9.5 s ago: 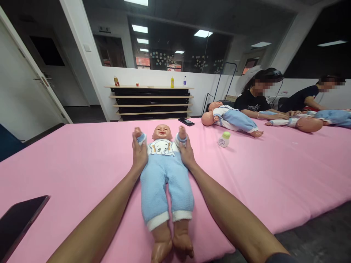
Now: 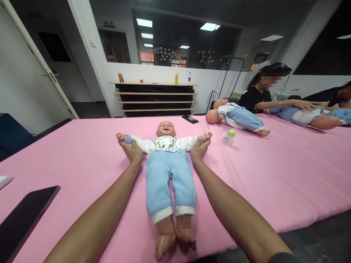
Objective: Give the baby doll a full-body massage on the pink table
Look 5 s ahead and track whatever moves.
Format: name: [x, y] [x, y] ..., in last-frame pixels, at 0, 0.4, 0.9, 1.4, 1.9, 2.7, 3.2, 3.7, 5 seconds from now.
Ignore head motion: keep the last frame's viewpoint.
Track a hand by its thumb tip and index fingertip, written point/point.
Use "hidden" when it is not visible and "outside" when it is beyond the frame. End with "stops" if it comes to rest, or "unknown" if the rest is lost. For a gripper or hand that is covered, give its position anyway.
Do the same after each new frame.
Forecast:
left hand: [133, 138]/[124, 134] [149, 130]/[145, 120] [156, 137]/[154, 131] [134, 140]/[131, 132] [137, 174]/[138, 173] [151, 130]/[148, 130] [148, 127]/[146, 126] [136, 161]/[135, 161] [155, 135]/[152, 132]
right hand: [202, 138]/[208, 133] [183, 129]/[187, 120] [176, 137]/[180, 132] [195, 137]/[197, 132] [200, 166]/[200, 163] [181, 133]/[182, 131] [188, 128]/[189, 126] [199, 151]/[201, 150] [180, 136]/[181, 135]

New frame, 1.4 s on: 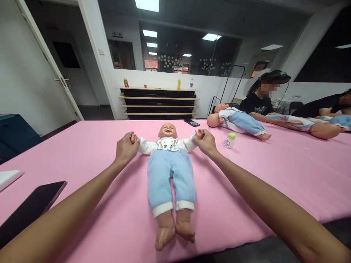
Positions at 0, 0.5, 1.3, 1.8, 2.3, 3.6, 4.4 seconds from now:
left hand: [138, 140]/[135, 133] [140, 172]/[141, 172] [154, 132]/[151, 132] [151, 129]/[149, 128] [140, 160]/[138, 160] [158, 137]/[155, 134] [143, 164]/[141, 161]
right hand: [196, 139]/[198, 133] [200, 167]/[201, 164] [183, 135]/[184, 134] [189, 130]/[190, 129] [200, 152]/[202, 151] [182, 138]/[182, 138] [198, 158]/[199, 157]

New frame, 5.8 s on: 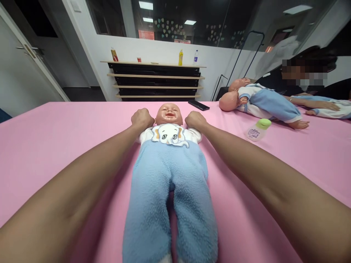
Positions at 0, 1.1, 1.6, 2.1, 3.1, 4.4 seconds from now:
baby doll in blue and white elephant outfit: [171, 167] [170, 173] [171, 167] [170, 168] [170, 170] [167, 157]
left hand: [151, 121]/[147, 118] [118, 183]/[118, 179] [141, 107]/[136, 106] [152, 124]/[149, 122] [124, 180]/[122, 176] [105, 131]/[100, 134]

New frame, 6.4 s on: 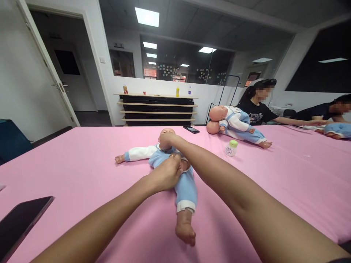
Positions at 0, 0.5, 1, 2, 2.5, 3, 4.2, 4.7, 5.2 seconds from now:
left hand: [182, 167]/[181, 168] [140, 220]/[132, 226] [146, 194]/[140, 198] [135, 226]/[132, 233] [178, 162]/[173, 164] [150, 206]/[141, 213] [157, 185]/[146, 192] [141, 204]/[133, 209] [184, 164]/[179, 166]
right hand: [158, 146]/[159, 145] [197, 136]/[200, 138] unknown

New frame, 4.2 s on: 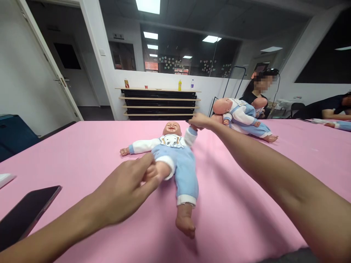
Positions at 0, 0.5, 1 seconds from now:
left hand: [160, 175]/[149, 182] [144, 194]/[136, 198] [187, 156]/[182, 158]

